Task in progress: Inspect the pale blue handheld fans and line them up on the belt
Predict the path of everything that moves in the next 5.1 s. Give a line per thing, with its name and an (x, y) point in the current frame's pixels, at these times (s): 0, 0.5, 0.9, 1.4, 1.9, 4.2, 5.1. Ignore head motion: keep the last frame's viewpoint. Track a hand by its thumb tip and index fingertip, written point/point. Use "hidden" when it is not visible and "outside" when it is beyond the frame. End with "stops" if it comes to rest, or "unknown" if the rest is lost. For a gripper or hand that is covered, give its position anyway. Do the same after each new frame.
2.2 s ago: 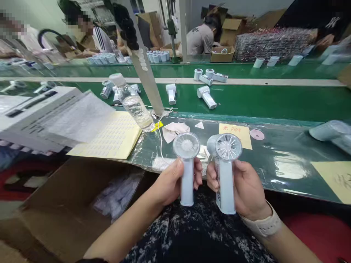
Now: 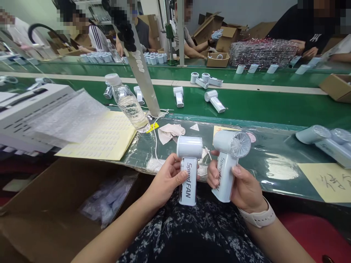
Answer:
pale blue handheld fan: (189, 166) (183, 155) (185, 169) (189, 190) (100, 144) (167, 159) (149, 155)
pale blue handheld fan: (228, 161) (258, 164) (223, 169) (225, 194) hidden outside hidden
pale blue handheld fan: (179, 96) (179, 96) (179, 96) (179, 96) (179, 96) (179, 96) (202, 100)
left hand: (190, 171)/(189, 161) (189, 167)/(187, 157) (194, 164)/(196, 170) (195, 180)/(206, 175) (133, 164)/(134, 143) (169, 167)/(176, 160) (149, 154)/(158, 153)
right hand: (231, 166)/(215, 156) (233, 184)/(226, 166) (226, 164)/(211, 168) (213, 188)/(204, 178) unknown

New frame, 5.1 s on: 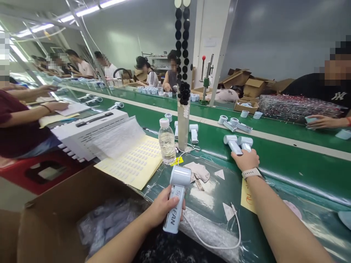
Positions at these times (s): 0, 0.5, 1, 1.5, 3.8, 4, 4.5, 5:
pale blue handheld fan: (177, 196) (176, 202) (219, 257) (229, 255) (250, 231) (238, 216) (230, 222) (230, 242)
pale blue handheld fan: (233, 144) (209, 184) (218, 190) stops
pale blue handheld fan: (246, 145) (226, 186) (236, 193) stops
left hand: (179, 198)/(184, 194) (179, 203)/(182, 194) (158, 181)/(161, 176) (138, 179)/(137, 182) (137, 179)/(135, 180) (138, 179)/(135, 181) (152, 190)/(149, 190) (224, 258)/(215, 260)
right hand: (232, 154)/(237, 154) (218, 199)/(222, 182) outside/(206, 248) outside/(211, 244) (222, 234)/(224, 212) (218, 223)/(221, 206) (223, 259)/(217, 223) outside/(213, 234)

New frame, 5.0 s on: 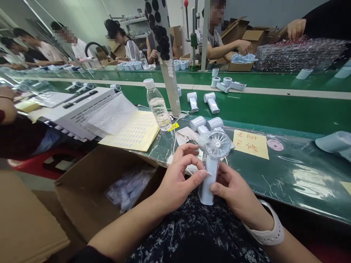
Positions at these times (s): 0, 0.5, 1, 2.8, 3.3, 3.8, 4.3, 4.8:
pale blue handheld fan: (212, 162) (211, 165) (207, 164) (212, 176) (211, 177) (202, 166) (199, 167) (191, 168)
clear bubble wrap pouch: hidden hidden hidden hidden (162, 141) (168, 142) (169, 142) (186, 174)
left hand: (206, 171)/(201, 175) (216, 175)/(206, 166) (208, 167)/(209, 159) unknown
right hand: (208, 184)/(200, 163) (215, 177)/(200, 164) (205, 176)/(199, 162) (211, 173)/(204, 182) (209, 176)/(206, 175) (205, 172)/(200, 167) (201, 170)/(199, 172) (232, 241)/(194, 182)

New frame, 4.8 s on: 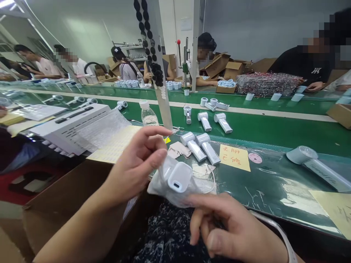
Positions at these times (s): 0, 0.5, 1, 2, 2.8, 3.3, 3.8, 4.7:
pale blue handheld fan: (175, 179) (110, 199) hidden hidden hidden hidden hidden hidden
pale blue handheld fan: (204, 121) (204, 121) (204, 121) (217, 117) (186, 159) (144, 171) (146, 152) (164, 159)
pale blue handheld fan: (223, 122) (223, 122) (223, 122) (226, 119) (197, 157) (160, 165) (164, 149) (179, 151)
clear bubble wrap pouch: (171, 184) (109, 198) hidden hidden hidden hidden hidden hidden
white charging cable: (185, 191) (185, 191) (185, 191) (185, 191) (201, 188) (188, 192) (189, 206) (185, 208)
left hand: (167, 153)/(173, 137) (103, 176)/(107, 169) (150, 166)/(151, 163) (193, 192)/(198, 185) (176, 159)/(188, 163) (143, 167)/(152, 160) (137, 157)/(156, 153) (148, 151)/(173, 161)
right hand: (207, 240)/(180, 193) (208, 189)/(199, 184) (224, 162)/(221, 161) (217, 124)/(220, 124) (209, 166)/(208, 165) (216, 170)/(211, 166) (205, 177)/(202, 178) (187, 192)/(189, 205)

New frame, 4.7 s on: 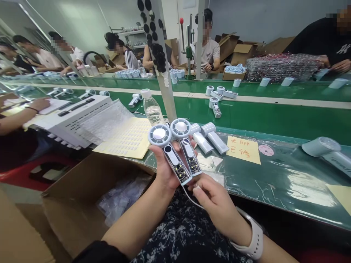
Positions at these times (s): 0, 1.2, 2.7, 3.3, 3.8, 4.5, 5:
pale blue handheld fan: (170, 152) (177, 147) (193, 160) (194, 159) (200, 165) (201, 171) (208, 171)
pale blue handheld fan: (186, 143) (241, 156) (225, 168) (227, 167) (231, 167) (238, 175) (245, 173)
white charging cable: (192, 202) (201, 182) stops
left hand: (152, 144)/(179, 154) (183, 152)/(188, 143) (200, 168)/(200, 158) (202, 168)/(201, 161) (202, 165)/(198, 161) (208, 182)/(208, 171) (211, 180)/(214, 161)
right hand: (194, 186)/(197, 199) (217, 174)/(216, 163) (220, 175)/(215, 171) (221, 173)/(217, 171) (236, 164)/(219, 169) (239, 167)/(229, 178) (251, 168)/(238, 168)

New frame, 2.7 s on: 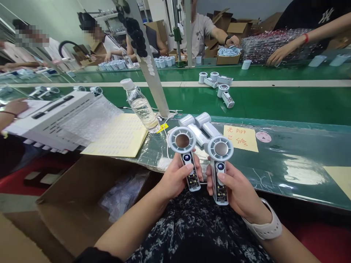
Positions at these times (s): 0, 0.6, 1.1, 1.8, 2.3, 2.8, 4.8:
pale blue handheld fan: (186, 156) (187, 155) (194, 160) (195, 168) (203, 167) (208, 167) (157, 161)
pale blue handheld fan: (219, 167) (221, 163) (225, 163) (232, 173) (239, 168) (236, 168) outside
left hand: (194, 165)/(194, 153) (196, 164)/(195, 156) (196, 161)/(192, 156) (202, 181)/(202, 167) (205, 178)/(209, 156) (204, 181)/(207, 159) (153, 146)/(172, 155)
right hand: (215, 170)/(210, 166) (216, 168)/(212, 165) (232, 156)/(215, 163) (235, 160)/(225, 173) (248, 160)/(234, 160) (238, 157)/(229, 147) outside

